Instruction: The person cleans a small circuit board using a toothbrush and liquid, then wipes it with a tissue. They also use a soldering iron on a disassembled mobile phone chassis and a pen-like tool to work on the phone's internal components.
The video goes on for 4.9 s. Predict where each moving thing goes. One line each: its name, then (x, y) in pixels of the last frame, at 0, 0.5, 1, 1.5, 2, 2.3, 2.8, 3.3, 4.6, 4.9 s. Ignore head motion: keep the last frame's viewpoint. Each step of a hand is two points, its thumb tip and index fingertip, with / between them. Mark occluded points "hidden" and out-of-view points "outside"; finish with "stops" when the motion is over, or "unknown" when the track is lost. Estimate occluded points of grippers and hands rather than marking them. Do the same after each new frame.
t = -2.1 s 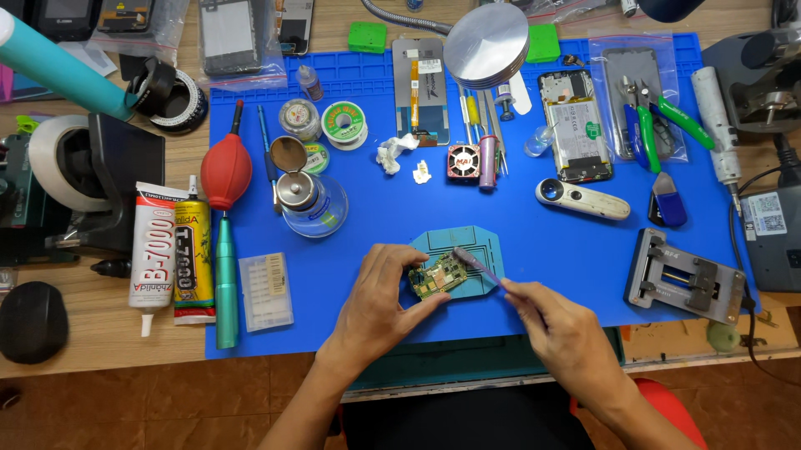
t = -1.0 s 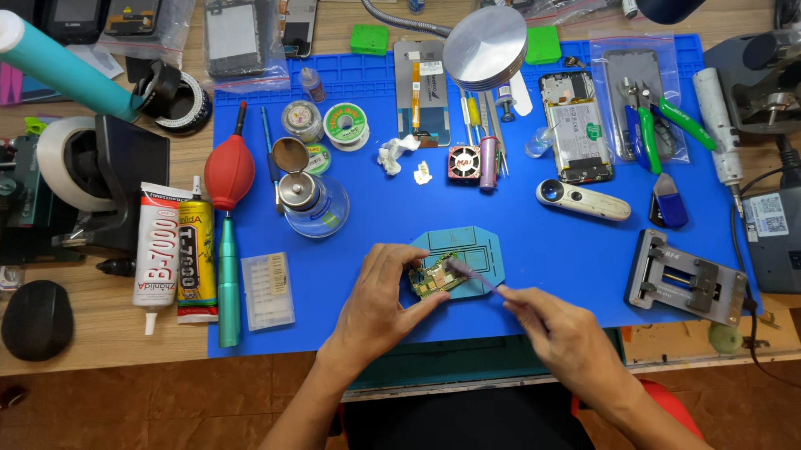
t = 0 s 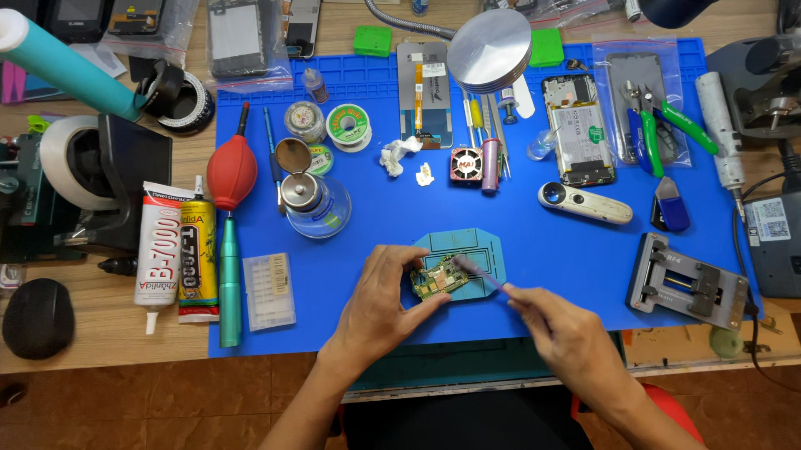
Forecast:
purple toothbrush: (507, 291) (503, 311) (521, 295) (564, 120) (508, 257) (506, 257) (506, 258) (512, 253) (514, 283) (500, 297)
small clear dropper bottle: (542, 145) (542, 145) (542, 145) (542, 145) (486, 254) (482, 255) (483, 255) (491, 250) (524, 194) (524, 194)
left hand: (446, 298)/(429, 255) (447, 299)/(428, 255) (446, 298)/(428, 256) (441, 290)/(427, 250) (433, 285)/(431, 247) (432, 282)/(432, 248) (433, 280)/(432, 248) (433, 281)/(432, 247) (439, 290)/(430, 253) (440, 290)/(431, 252)
right hand: (514, 320)/(501, 294) (519, 324)/(508, 295) (532, 316)/(522, 292) (538, 156)/(572, 126) (508, 248)/(490, 232) (511, 247)/(487, 234) (514, 248)/(491, 238) (506, 247)/(497, 228) (509, 306)/(495, 288) (504, 306)/(492, 286)

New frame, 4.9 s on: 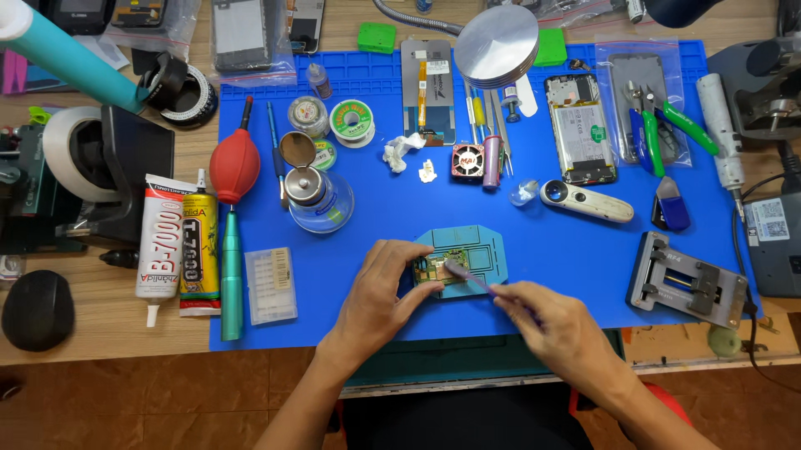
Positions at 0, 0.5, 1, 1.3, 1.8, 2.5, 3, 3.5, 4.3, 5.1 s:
purple toothbrush: (498, 294) (502, 274) (499, 288) (512, 278) (508, 287) (503, 290) (510, 270) (500, 293) (500, 295) (529, 260)
left hand: (439, 286)/(430, 249) (439, 286)/(430, 249) (439, 286)/(430, 248) (440, 285)/(431, 248) (438, 283)/(430, 246) (429, 273)/(432, 233) (429, 273)/(431, 232) (429, 273)/(431, 233) stops
right hand: (502, 303)/(491, 283) (505, 292)/(496, 273) (499, 302)/(489, 285) (512, 294)/(506, 276) (516, 305)/(504, 284) (510, 282)/(511, 276) (508, 284)/(508, 282) (507, 287)/(505, 284) (505, 292)/(504, 284) (560, 164)/(560, 172)

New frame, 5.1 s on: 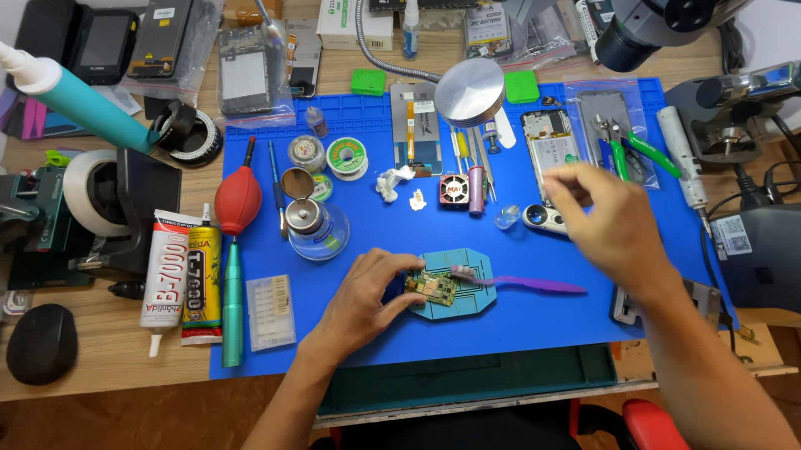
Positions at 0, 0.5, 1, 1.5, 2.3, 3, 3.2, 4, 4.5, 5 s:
metal tweezers: (486, 164) (486, 163) (572, 212) (509, 312) (506, 320) (509, 322) (505, 321) (511, 280) (517, 247) (528, 250)
left hand: (420, 296)/(423, 261) (423, 305)/(421, 271) (429, 316)/(421, 282) (426, 313)/(425, 292) (431, 316)/(427, 292) (431, 315)/(426, 293) (430, 316)/(426, 293) (429, 311)/(428, 283) (428, 309)/(426, 280) (417, 302)/(413, 268)
right hand: (537, 191)/(538, 197) (477, 161)/(498, 171) (557, 233)/(567, 178) (468, 298)/(485, 296) (464, 312)/(479, 301) (466, 311)/(484, 302) (466, 310)/(483, 300) (479, 265)/(480, 265) (543, 250)/(532, 247) (502, 232)/(523, 198)

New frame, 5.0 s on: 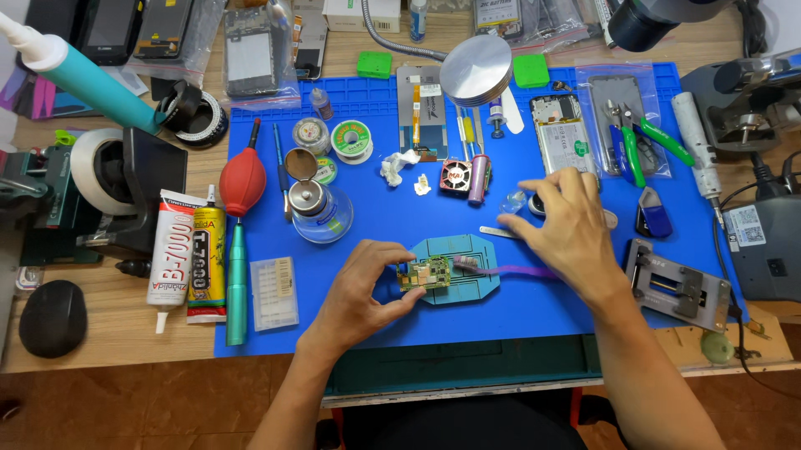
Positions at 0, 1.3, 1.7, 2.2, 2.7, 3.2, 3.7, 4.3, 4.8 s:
small green circuit board: (424, 274) (425, 278) (425, 278) (426, 275) (427, 281) stops
purple toothbrush: (518, 270) (518, 270) (518, 270) (518, 270) (512, 273) (493, 318) (498, 310) (508, 329) (501, 322)
small clear dropper bottle: (513, 202) (464, 260) (467, 262) (531, 158) (511, 163) stops
left hand: (419, 290)/(415, 256) (418, 290)/(419, 259) (419, 291)/(418, 259) (418, 289)/(415, 256) (423, 295)/(419, 261) (435, 308)/(417, 279) stops
right hand: (507, 221)/(530, 187) (488, 253)/(471, 249) (493, 256)/(475, 252) (525, 169)/(532, 146) (520, 278)/(522, 260) (498, 322)/(494, 306) (492, 319)/(492, 304) (504, 329)/(504, 314) (494, 316)/(490, 301)

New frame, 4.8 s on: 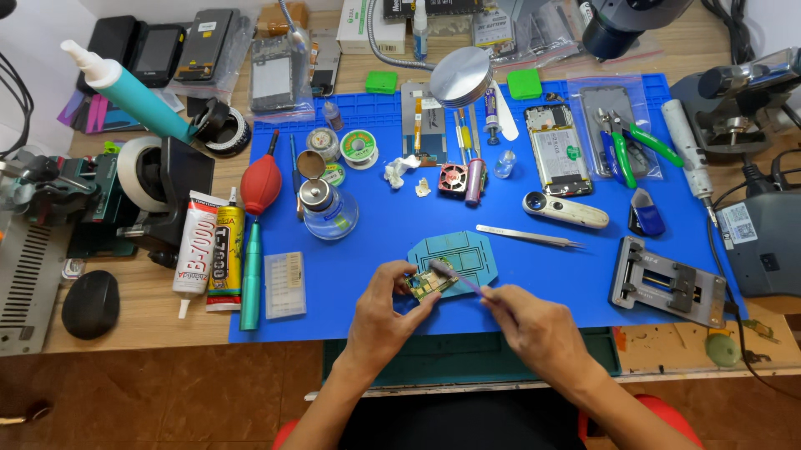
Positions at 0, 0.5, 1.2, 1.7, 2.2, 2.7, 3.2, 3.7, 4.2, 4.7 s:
purple toothbrush: (483, 294) (487, 243) (470, 260) (482, 265) (493, 251) (481, 282) (489, 273) (583, 217) (549, 242) (523, 254)
small clear dropper bottle: (506, 164) (506, 164) (506, 164) (506, 164) (506, 164) (506, 164) (506, 164) (506, 164) (423, 249) (417, 284)
left hand: (434, 300)/(415, 272) (426, 288)/(412, 262) (423, 281)/(406, 252) (424, 281)/(405, 252) (422, 277)/(413, 240) (417, 269)/(428, 231) (418, 271)/(430, 237) (516, 187)/(493, 151) (438, 259)/(442, 227) (416, 295)/(420, 268)
right hand: (491, 308)/(487, 293) (498, 269)/(497, 253) (479, 288)/(480, 276) (494, 295)/(492, 282) (511, 284)/(508, 267) (496, 300)/(496, 289) (497, 299)/(497, 288) (586, 252)/(592, 239) (562, 264)/(564, 248) (543, 278)/(544, 261)

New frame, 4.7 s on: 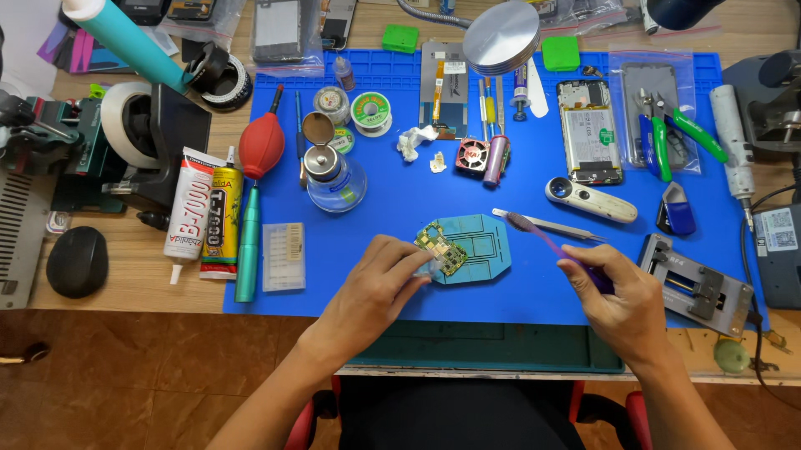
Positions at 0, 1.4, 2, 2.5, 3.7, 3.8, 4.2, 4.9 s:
purple toothbrush: (559, 252) (531, 269) (507, 283) (503, 275) (510, 274) (497, 292) (494, 290) (512, 280)
small clear dropper bottle: (428, 267) (433, 261) (420, 250) stops
left hand: (426, 279)/(432, 252) (430, 272)/(438, 247) (422, 259)/(424, 235) (424, 260)/(426, 237) stops
right hand: (563, 271)/(566, 253) (535, 288)/(535, 266) (510, 300)/(510, 281) (502, 299)/(501, 284) (508, 294)/(512, 282) (503, 300)/(506, 288) (499, 300)/(502, 287) (511, 296)/(514, 283)

